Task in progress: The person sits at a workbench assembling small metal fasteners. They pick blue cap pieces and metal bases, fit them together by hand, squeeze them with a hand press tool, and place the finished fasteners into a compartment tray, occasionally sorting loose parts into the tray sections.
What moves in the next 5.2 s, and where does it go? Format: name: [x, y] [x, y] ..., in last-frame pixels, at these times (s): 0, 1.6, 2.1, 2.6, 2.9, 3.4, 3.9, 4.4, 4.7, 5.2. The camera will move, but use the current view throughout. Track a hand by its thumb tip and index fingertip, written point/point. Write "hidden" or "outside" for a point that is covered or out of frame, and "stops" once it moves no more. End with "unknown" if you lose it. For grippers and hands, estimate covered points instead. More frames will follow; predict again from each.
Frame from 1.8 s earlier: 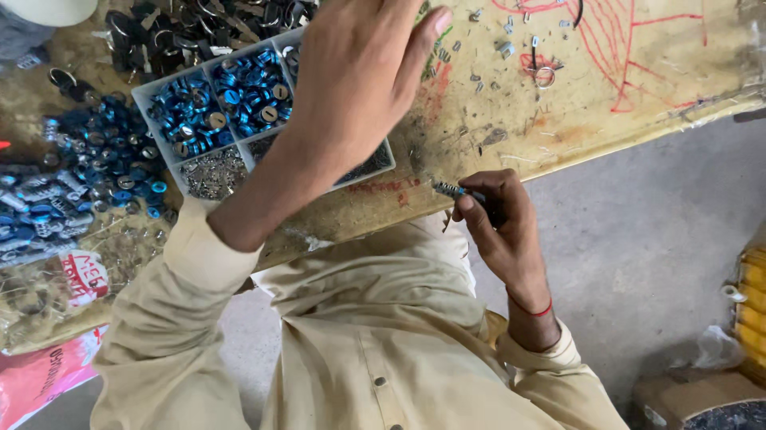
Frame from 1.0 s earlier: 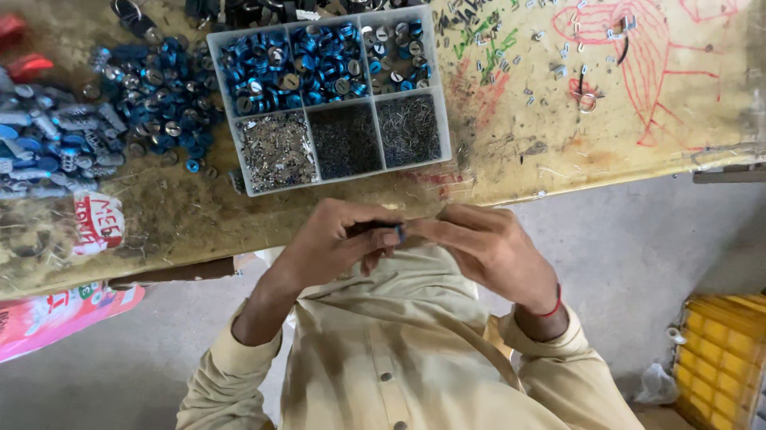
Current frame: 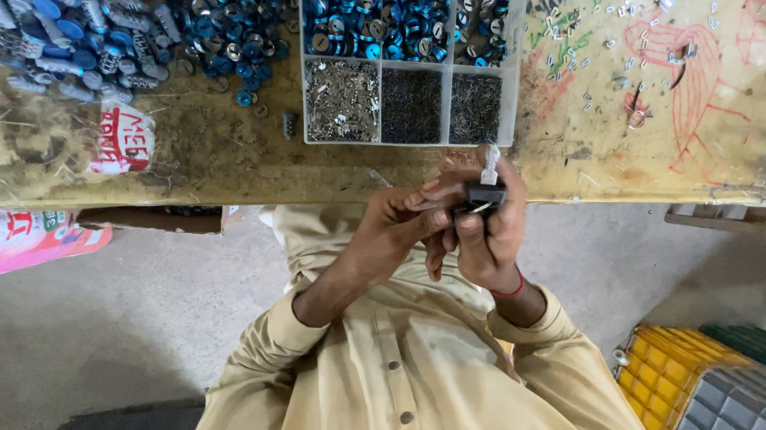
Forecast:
handful of small metal lock parts: hidden hidden hidden hidden hidden [695, 6] [720, 56] [650, 113] [653, 117] [659, 124]
left hand: [440, 216]/[456, 222] [506, 118]/[518, 96] [516, 109]/[521, 91] [527, 110]/[541, 92] [528, 124]/[538, 109] [531, 123]/[540, 110] [521, 125]/[531, 119] [513, 124]/[518, 120] [506, 125]/[513, 120] [452, 113]/[457, 105]

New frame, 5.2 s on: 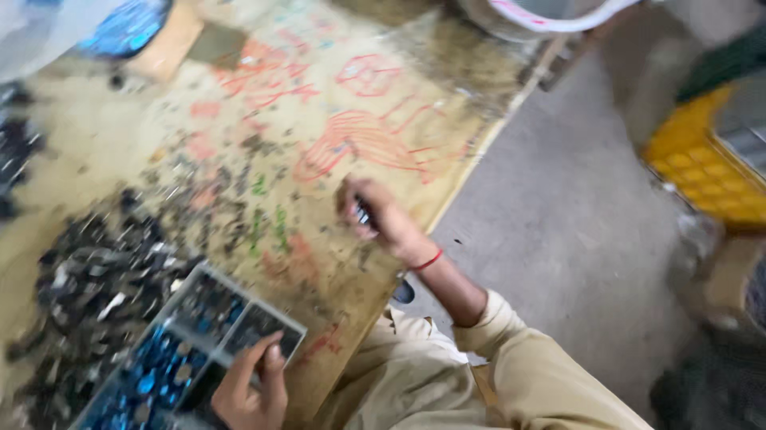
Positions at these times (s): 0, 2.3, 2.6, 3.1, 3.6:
handful of small metal lock parts: [363, 214] hidden outside outside hidden
right hand: [356, 183]/[357, 212] outside outside outside outside

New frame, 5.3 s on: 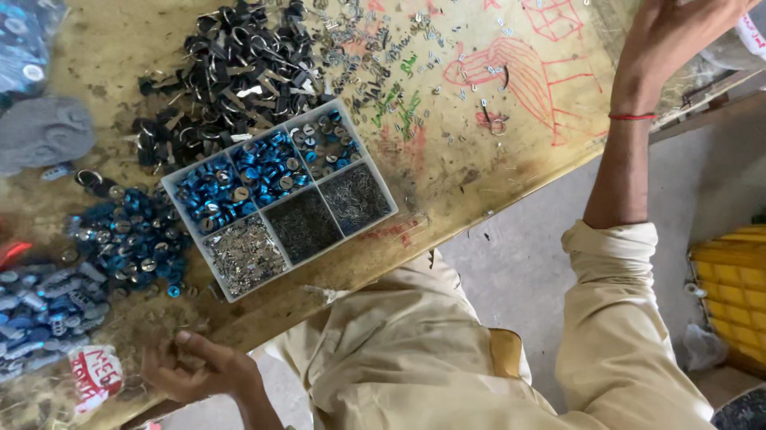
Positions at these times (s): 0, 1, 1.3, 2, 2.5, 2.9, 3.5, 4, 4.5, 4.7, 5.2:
grey cloth: [43, 134] [43, 134] [43, 134] [43, 134] [43, 134] [43, 134] [43, 134] [155, 133] [251, 132] [327, 216] [417, 202]
left hand: [175, 334]/[154, 335] [179, 325]/[163, 323] [215, 295]/[189, 292] [325, 263]/[316, 230] [250, 304]/[230, 295] [249, 305]/[234, 298] [221, 318]/[190, 316] [212, 106]/[203, 47] [361, 159]/[352, 107] [372, 224]/[366, 174] [378, 223]/[377, 164]

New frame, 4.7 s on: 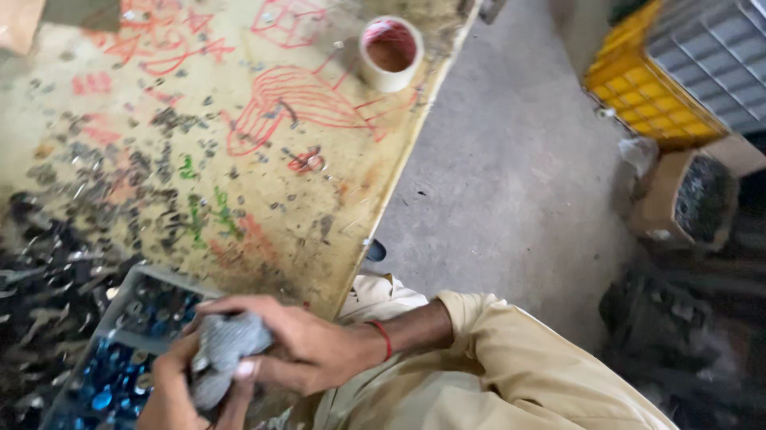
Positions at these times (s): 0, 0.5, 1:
grey cloth: [225, 352] [284, 285] [266, 30]
left hand: [243, 369]/[199, 336] [231, 389]/[165, 371] [292, 330]/[258, 312]
right hand: [244, 383]/[213, 312] [280, 298]/[225, 272] [250, 37]/[212, 0]

